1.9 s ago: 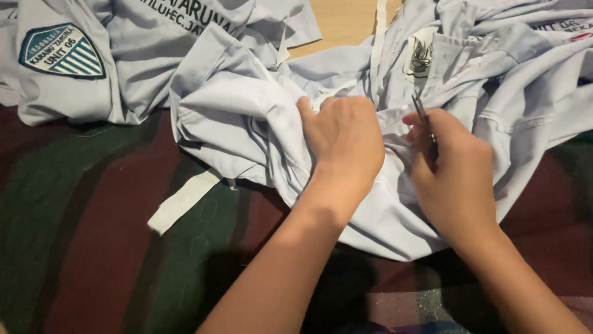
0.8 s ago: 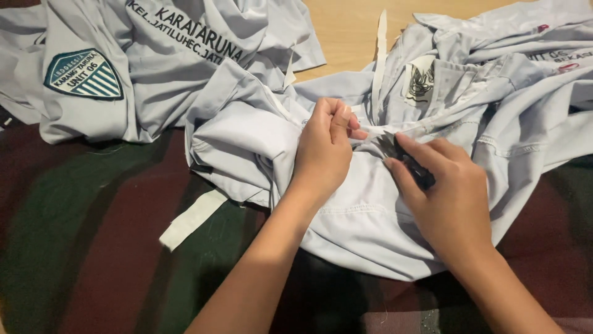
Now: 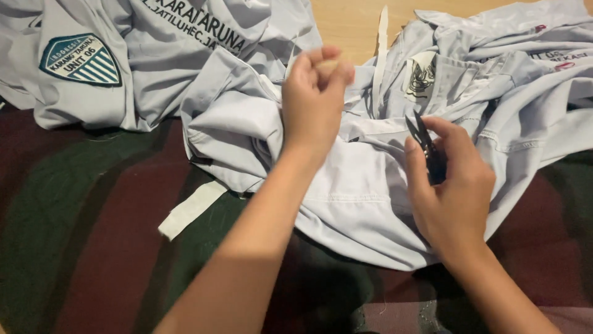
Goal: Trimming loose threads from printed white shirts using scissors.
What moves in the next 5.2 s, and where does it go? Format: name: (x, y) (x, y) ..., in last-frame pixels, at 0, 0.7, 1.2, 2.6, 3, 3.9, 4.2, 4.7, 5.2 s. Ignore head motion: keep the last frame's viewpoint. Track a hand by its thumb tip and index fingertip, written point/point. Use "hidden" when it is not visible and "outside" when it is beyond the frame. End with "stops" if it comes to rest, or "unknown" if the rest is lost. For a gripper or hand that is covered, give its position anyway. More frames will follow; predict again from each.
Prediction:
black thread snips: (428, 150) (400, 171) (398, 171) (337, 121) (338, 113) (318, 125) (301, 120) (308, 120) (359, 144)
white collared shirt with round black emblem: (385, 162) (375, 171) (371, 172) (383, 162) (384, 161) (389, 167) (382, 166) (378, 159) (405, 160)
left hand: (346, 62)/(337, 56) (304, 141)/(171, 69) (222, 113)/(192, 104) (282, 115)/(282, 117) (283, 109)/(279, 108) (276, 86)/(275, 95) (274, 83)/(268, 98) (260, 62)/(258, 81) (320, 117)/(316, 98)
right hand: (414, 143)/(423, 125) (386, 175)/(377, 161) (371, 167)/(389, 176) (306, 133)/(310, 134) (314, 121)/(315, 128) (293, 126)/(302, 100) (284, 123)/(288, 102) (296, 118)/(299, 99) (332, 143)/(324, 128)

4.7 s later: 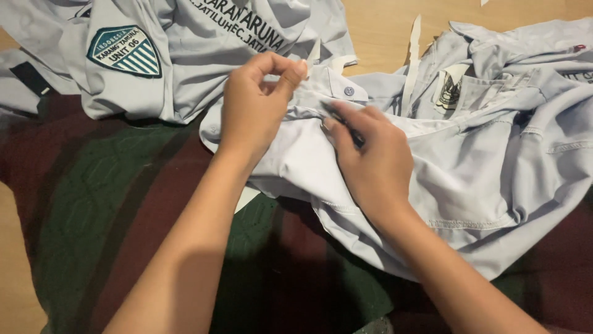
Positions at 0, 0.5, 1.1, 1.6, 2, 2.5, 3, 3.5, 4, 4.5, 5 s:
black thread snips: (344, 124) (395, 152) (371, 151) (358, 219) (357, 230) (366, 213) (361, 205) (459, 140) (446, 209) (555, 120) (526, 123)
white collared shirt with round black emblem: (419, 169) (440, 172) (431, 175) (427, 173) (428, 175) (427, 171) (419, 169) (414, 171) (467, 165) (439, 180) (436, 189)
left hand: (305, 63)/(300, 83) (353, 122)/(351, 102) (265, 36)/(267, 79) (338, 112)/(332, 91) (356, 139)/(349, 157) (327, 57)/(293, 96) (223, 107)/(203, 121) (162, 132)/(131, 140) (501, 115)/(467, 116) (465, 103)/(451, 110) (458, 120)/(437, 94)
right hand: (333, 121)/(336, 103) (366, 149)/(360, 134) (351, 152)/(365, 111) (372, 204)/(343, 175) (381, 214)/(342, 188) (357, 202)/(341, 177) (366, 210)/(341, 166) (438, 137)/(435, 122) (452, 184)/(431, 170) (513, 113)/(515, 86) (498, 114)/(498, 113)

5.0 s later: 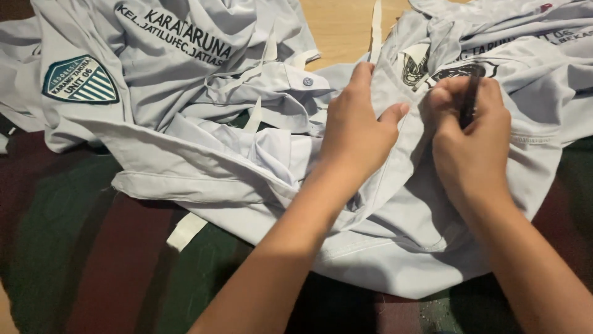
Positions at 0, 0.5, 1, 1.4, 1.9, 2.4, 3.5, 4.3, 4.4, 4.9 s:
black thread snips: (470, 100) (502, 108) (440, 128) (437, 134) (435, 133) (433, 126) hidden (463, 154) (456, 152) (449, 133)
white collared shirt with round black emblem: (394, 176) (417, 175) (393, 175) (390, 177) (393, 180) (395, 180) (418, 185) (403, 182) stops
left hand: (403, 106)/(381, 82) (427, 95)/(415, 99) (408, 76)/(401, 83) (420, 81)/(409, 83) (412, 88)/(400, 93) (419, 84)/(405, 89) (412, 110)/(410, 88) (416, 94)/(409, 100) (417, 93)/(414, 108) (422, 94)/(416, 110)
right hand: (442, 94)/(443, 94) (470, 91)/(466, 103) (422, 126)/(443, 100) (422, 126)/(434, 103) (420, 128)/(430, 107) (425, 123)/(429, 105) (491, 119)/(498, 111) (447, 147)/(463, 123) (442, 146)/(457, 122) (431, 134)/(433, 111)

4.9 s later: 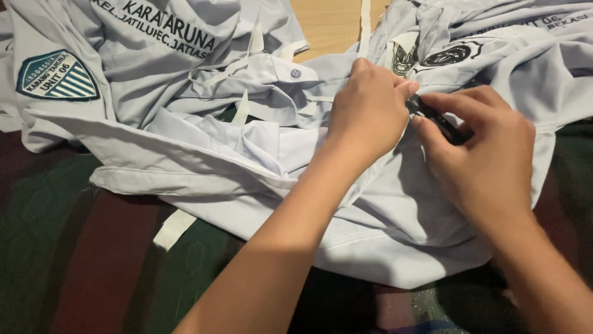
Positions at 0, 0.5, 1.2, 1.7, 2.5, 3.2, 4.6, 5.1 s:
black thread snips: (438, 119) (441, 121) (484, 83) (493, 90) (481, 102) (462, 104) (475, 92) (475, 90)
white collared shirt with round black emblem: (394, 172) (395, 174) (406, 166) (409, 174) (415, 170) (399, 170) (410, 165) (408, 168)
left hand: (411, 81)/(405, 97) (418, 88)/(413, 90) (444, 93)/(397, 63) (433, 110)/(419, 87) (407, 99)/(412, 80) (430, 60)/(427, 84) (429, 81)/(385, 54) (427, 102)/(399, 58)
right hand: (420, 120)/(422, 97) (422, 118)/(423, 95) (467, 77)/(472, 117) (441, 96)/(478, 127) (492, 88)/(462, 93) (443, 100)/(457, 69) (471, 96)/(474, 77) (473, 98)/(479, 76)

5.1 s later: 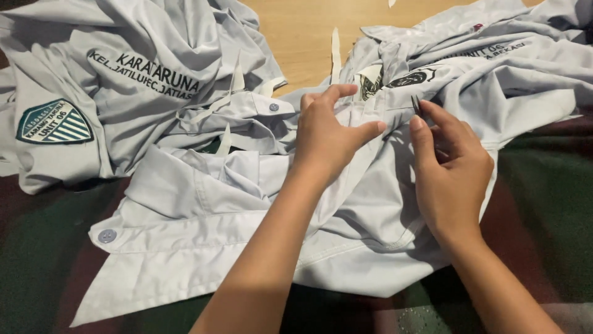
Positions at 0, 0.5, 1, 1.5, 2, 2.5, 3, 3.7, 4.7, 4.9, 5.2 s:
black thread snips: (420, 115) (420, 114) (419, 131) (415, 126) (404, 118) (435, 108) (410, 122) (443, 73) (421, 103) (410, 120) (417, 112)
white collared shirt with round black emblem: (375, 186) (374, 185) (371, 183) (372, 184) (369, 180) (370, 180) (364, 180) (354, 183) stops
left hand: (383, 127)/(357, 90) (382, 105)/(370, 108) (375, 93)/(372, 102) (381, 89)/(377, 103) (381, 89)/(375, 100) (356, 80)/(362, 75) (336, 86)/(342, 91) (351, 119)/(357, 114) (295, 144)/(333, 127) (298, 141)/(333, 130) (307, 142)/(340, 137)
right hand: (418, 122)/(422, 104) (417, 120)/(421, 103) (403, 124)/(410, 106) (400, 122)/(409, 100) (392, 114)/(389, 96) (426, 103)/(434, 85) (383, 114)/(400, 89) (385, 81)/(391, 74) (374, 126)/(381, 99) (373, 130)/(371, 113) (377, 126)/(381, 117)

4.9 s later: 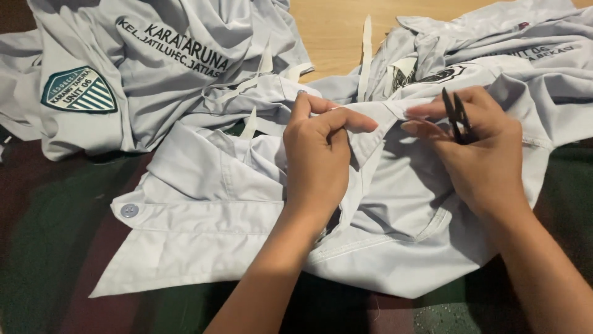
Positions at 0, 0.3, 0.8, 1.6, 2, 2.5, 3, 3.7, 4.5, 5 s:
black thread snips: (458, 119) (465, 110) (519, 99) (492, 116) (502, 131) (515, 151) (494, 181) (492, 187) (481, 171) (480, 166)
white collared shirt with round black emblem: (385, 181) (387, 182) (398, 181) (384, 181) (391, 182) (392, 179) (390, 182) (390, 183) (386, 186) (385, 184)
left hand: (333, 131)/(373, 122) (343, 133)/(381, 130) (429, 161)/(420, 159) (462, 166)/(456, 157) (435, 146)/(432, 154) (417, 170)/(439, 168) (435, 161)/(433, 149) (444, 153)/(443, 165) stops
right hand: (413, 126)/(414, 107) (418, 122)/(423, 113) (476, 94)/(459, 114) (461, 125)/(450, 148) (497, 110)/(459, 130) (520, 133)/(475, 141) (476, 179)/(478, 151) (469, 183)/(480, 156) (464, 167)/(474, 141) (463, 164)/(473, 142)

